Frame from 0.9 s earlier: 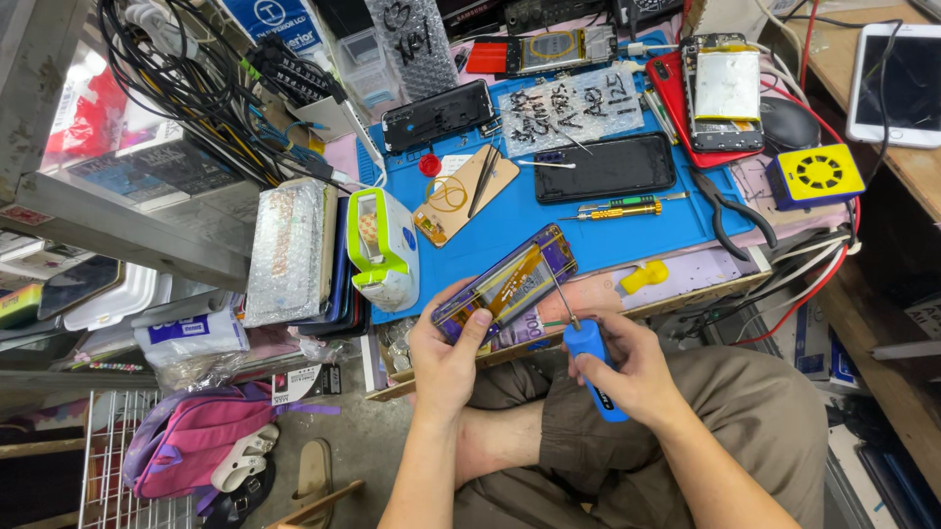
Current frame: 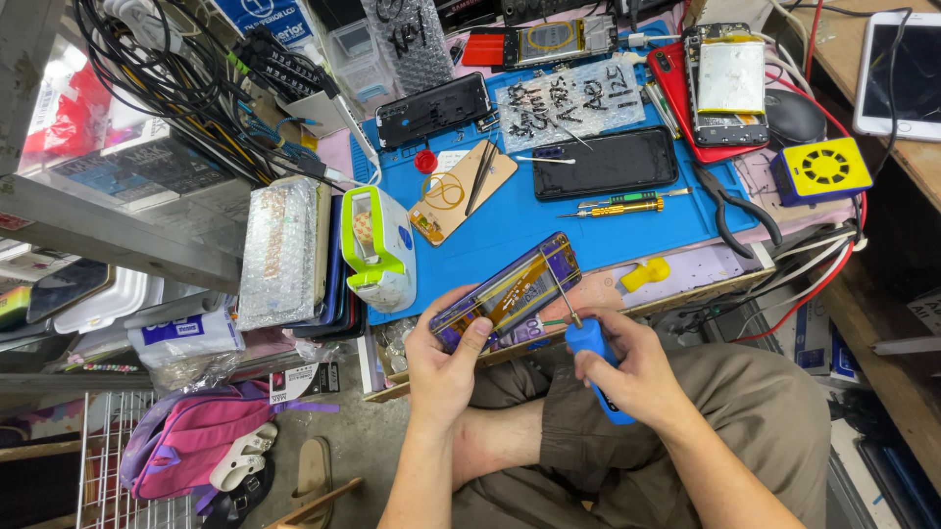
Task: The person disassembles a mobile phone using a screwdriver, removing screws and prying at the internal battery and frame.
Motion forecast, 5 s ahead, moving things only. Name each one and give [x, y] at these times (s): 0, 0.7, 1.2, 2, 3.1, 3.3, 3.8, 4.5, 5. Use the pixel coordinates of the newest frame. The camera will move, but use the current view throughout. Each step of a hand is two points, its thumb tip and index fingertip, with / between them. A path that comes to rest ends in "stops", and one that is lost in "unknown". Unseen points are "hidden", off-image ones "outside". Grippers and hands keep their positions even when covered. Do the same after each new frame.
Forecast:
right hand: [583, 359]/[573, 320] [585, 360]/[577, 320] [584, 361]/[576, 321] [587, 366]/[575, 328] [585, 366]/[573, 328] [583, 368]/[573, 329] [584, 369]/[570, 333] [577, 377]/[557, 336] [575, 378]/[557, 336]

